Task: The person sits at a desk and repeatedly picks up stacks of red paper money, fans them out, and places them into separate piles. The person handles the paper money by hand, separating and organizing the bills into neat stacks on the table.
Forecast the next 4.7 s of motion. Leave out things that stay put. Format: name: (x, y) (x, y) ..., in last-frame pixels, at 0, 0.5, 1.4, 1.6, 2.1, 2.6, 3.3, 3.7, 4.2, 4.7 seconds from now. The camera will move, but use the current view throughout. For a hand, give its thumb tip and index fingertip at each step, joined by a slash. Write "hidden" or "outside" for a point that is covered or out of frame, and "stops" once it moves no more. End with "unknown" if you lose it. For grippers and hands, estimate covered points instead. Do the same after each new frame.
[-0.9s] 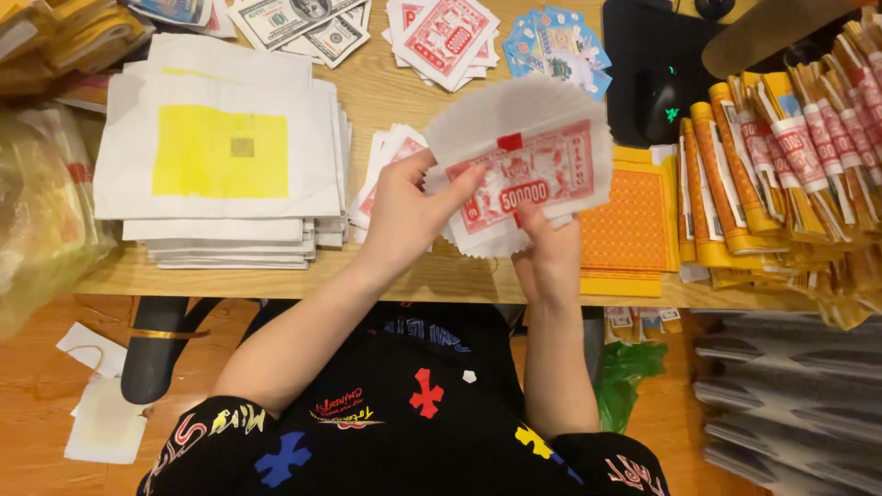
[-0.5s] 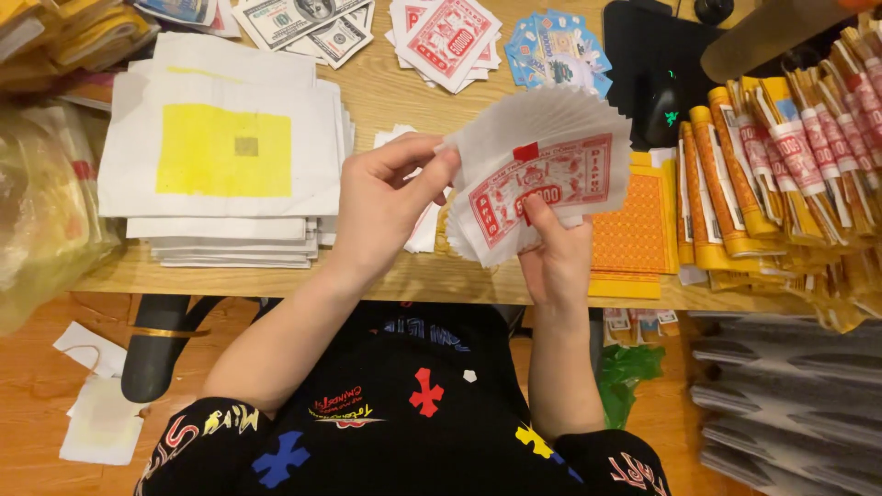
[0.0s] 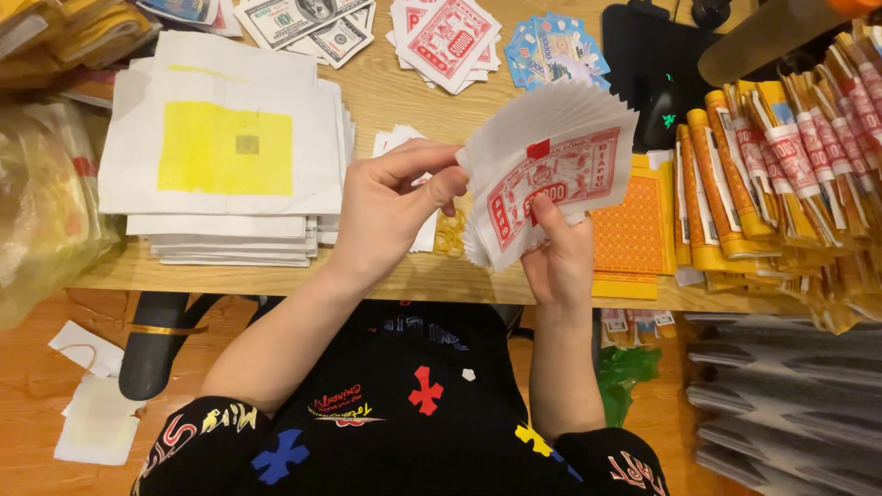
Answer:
fanned stack of red paper money: (546, 174) (541, 175) (537, 179) (536, 179) (530, 184) (518, 269) (467, 235) (422, 213) (402, 250) (252, 92)
thin bunch of red paper bills: hidden hidden hidden hidden hidden (509, 212) (451, 155) (415, 156) (465, 73) (441, 32)
left hand: (467, 174)/(469, 151) (466, 176)/(465, 153) (455, 162)/(458, 148) (456, 163)/(458, 145) (455, 175)/(455, 146) (474, 265)/(498, 243) (428, 230)/(440, 205) (394, 208)/(397, 178) (376, 251)/(391, 211) (247, 117)/(240, 137)
right hand: (540, 195)/(553, 164) (537, 195)/(551, 163) (528, 200)/(545, 166) (525, 200)/(541, 164) (522, 202)/(540, 167) (597, 260)/(552, 142) (468, 188)/(476, 165) (443, 147)/(430, 102) (490, 82)/(486, 72) (473, 7)/(474, 2)

